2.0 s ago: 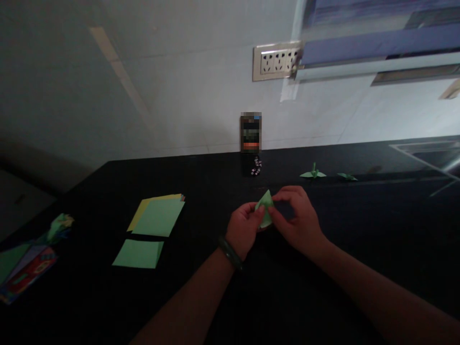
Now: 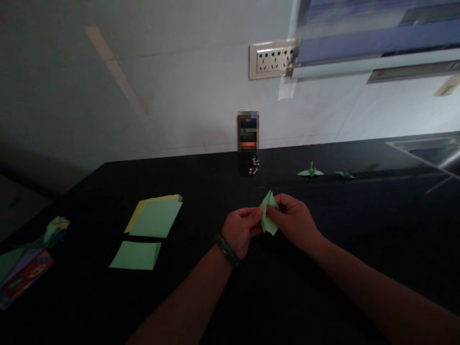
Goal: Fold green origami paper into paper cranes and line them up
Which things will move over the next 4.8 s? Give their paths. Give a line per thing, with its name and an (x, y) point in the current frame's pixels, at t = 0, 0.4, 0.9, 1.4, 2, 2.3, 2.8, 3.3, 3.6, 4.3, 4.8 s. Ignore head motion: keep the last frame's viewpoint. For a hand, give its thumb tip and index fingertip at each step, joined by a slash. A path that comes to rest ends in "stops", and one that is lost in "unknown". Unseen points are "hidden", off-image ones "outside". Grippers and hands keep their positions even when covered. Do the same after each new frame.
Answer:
partly folded green origami paper: (269, 213) (268, 213) (266, 214) (266, 215) (257, 209) (256, 207) (252, 206) (247, 204) (250, 203) (255, 202) (256, 205)
left hand: (265, 208)/(264, 212) (266, 208)/(262, 211) (266, 209)/(264, 208) (265, 211)/(263, 210) (253, 202)/(252, 204) (251, 201)/(251, 203) (249, 200)/(250, 204) (243, 197)/(242, 201) (246, 199)/(240, 201) (259, 208)/(252, 206) (264, 212)/(254, 200)
right hand: (266, 207)/(268, 211) (266, 206)/(266, 211) (266, 204)/(267, 212) (267, 203)/(266, 214) (271, 204)/(272, 200) (258, 222)/(258, 219) (255, 222)/(259, 229) (259, 214)/(264, 226) (257, 218)/(259, 223) (262, 206)/(262, 208) (261, 206)/(261, 209)

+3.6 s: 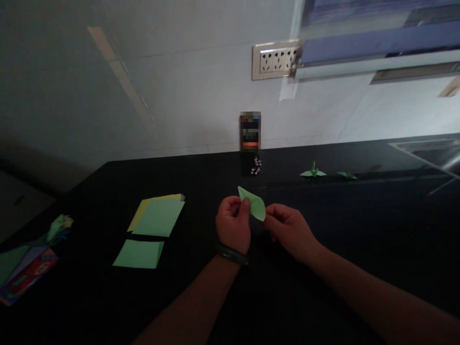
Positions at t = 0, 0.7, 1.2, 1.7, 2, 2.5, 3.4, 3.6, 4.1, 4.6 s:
partly folded green origami paper: (253, 203) (258, 201) (259, 205) (260, 206) (259, 206) (262, 208) stops
left hand: (249, 199)/(243, 201) (262, 208)/(255, 206) (267, 212)/(257, 200) (268, 213)/(261, 200) (267, 209)/(261, 201) (266, 214)/(264, 202) (264, 214)/(261, 199) (264, 213)/(261, 197) (265, 213)/(261, 198) (266, 212)/(264, 202)
right hand: (260, 218)/(262, 223) (265, 206)/(265, 208) (264, 206)/(264, 209) (266, 205)/(270, 210) (264, 207)/(270, 212) (266, 205)/(272, 212) (272, 199)/(273, 201) (265, 209)/(268, 214) (265, 207)/(274, 216) (265, 208)/(273, 215)

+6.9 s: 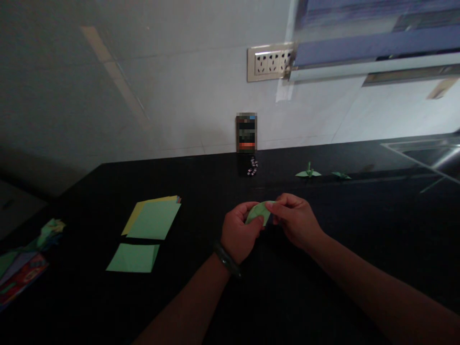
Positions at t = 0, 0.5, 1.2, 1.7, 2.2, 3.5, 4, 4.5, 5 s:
partly folded green origami paper: (259, 212) (259, 212) (257, 214) (255, 219) (257, 221) (258, 225) (255, 221) stops
left hand: (264, 217)/(262, 207) (262, 216)/(261, 207) (258, 213)/(244, 191) (257, 207)/(256, 206) (258, 207)/(256, 206) (259, 208)/(258, 210) (254, 204)/(254, 206) (256, 205)/(254, 207) (259, 207)/(257, 217)
right hand: (266, 205)/(278, 212) (280, 189)/(270, 200) (261, 215)/(264, 219) (259, 210)/(261, 214) (257, 214)/(260, 220) (258, 215)/(260, 220) (255, 220)/(258, 227) (256, 223)/(265, 228) (255, 222)/(266, 227)

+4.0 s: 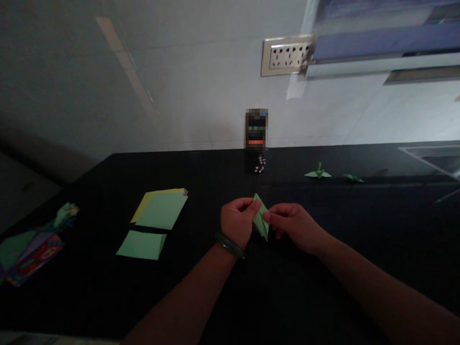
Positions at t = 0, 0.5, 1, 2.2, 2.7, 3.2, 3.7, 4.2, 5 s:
partly folded green origami paper: (261, 218) (262, 219) (261, 216) (259, 213) (258, 212) (256, 210) (256, 210) (253, 208) (264, 220)
left hand: (261, 201)/(261, 203) (263, 202)/(261, 204) (267, 204)/(263, 214) (262, 200)/(259, 210) (261, 199)/(258, 209) (259, 197)/(257, 208) (258, 198)/(255, 211) (252, 196)/(250, 207) (269, 206)/(266, 209)
right hand: (262, 216)/(264, 224) (262, 220)/(271, 226) (262, 218)/(272, 224) (260, 221)/(269, 227) (261, 227)/(272, 231) (264, 222)/(267, 230) (264, 228)/(267, 230) (264, 220)/(266, 226) (262, 223)/(273, 229)

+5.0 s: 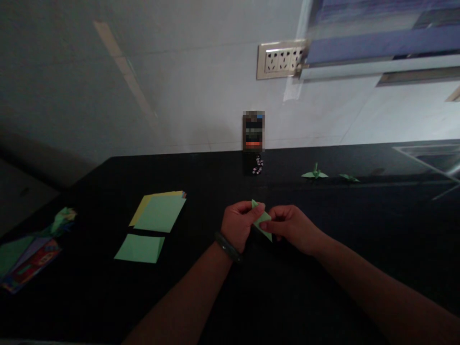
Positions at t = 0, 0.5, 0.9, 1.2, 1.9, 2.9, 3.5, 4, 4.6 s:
partly folded green origami paper: (262, 220) (261, 220) (263, 216) (263, 209) (269, 202) (265, 204) (261, 211) (265, 216) (260, 217)
left hand: (267, 207)/(264, 210) (251, 193)/(264, 204) (264, 203)/(263, 206) (263, 206)/(261, 209) (272, 215)/(270, 209) (264, 211)/(262, 211) (268, 210)/(264, 206) (267, 208)/(267, 209) (262, 205)/(266, 207)
right hand: (260, 224)/(271, 229) (261, 227)/(272, 231) (260, 220)/(272, 226) (264, 208)/(267, 215) (268, 206)/(274, 212) (270, 208)/(275, 182) (269, 210)/(269, 212) (266, 211)/(269, 215) (267, 210)/(267, 212)

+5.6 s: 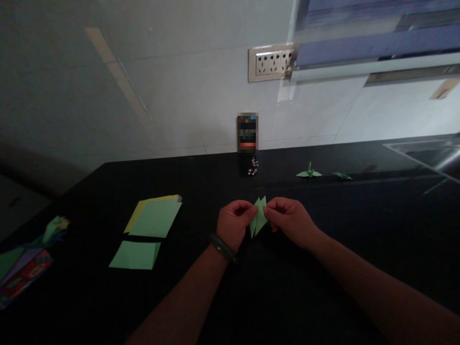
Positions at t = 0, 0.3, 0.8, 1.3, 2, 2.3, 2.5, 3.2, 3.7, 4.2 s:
left hand: (259, 209)/(254, 210) (262, 211)/(258, 213) (258, 208)/(255, 210) (261, 210)/(255, 205) (263, 208)/(265, 223) (264, 210)/(266, 220) (270, 213)/(270, 221) (275, 219)/(272, 224) (263, 209)/(268, 223) (269, 214)/(269, 220)
right hand: (263, 212)/(267, 217) (264, 213)/(267, 222) (262, 214)/(258, 218) (261, 209)/(261, 214) (266, 204)/(267, 212) stops

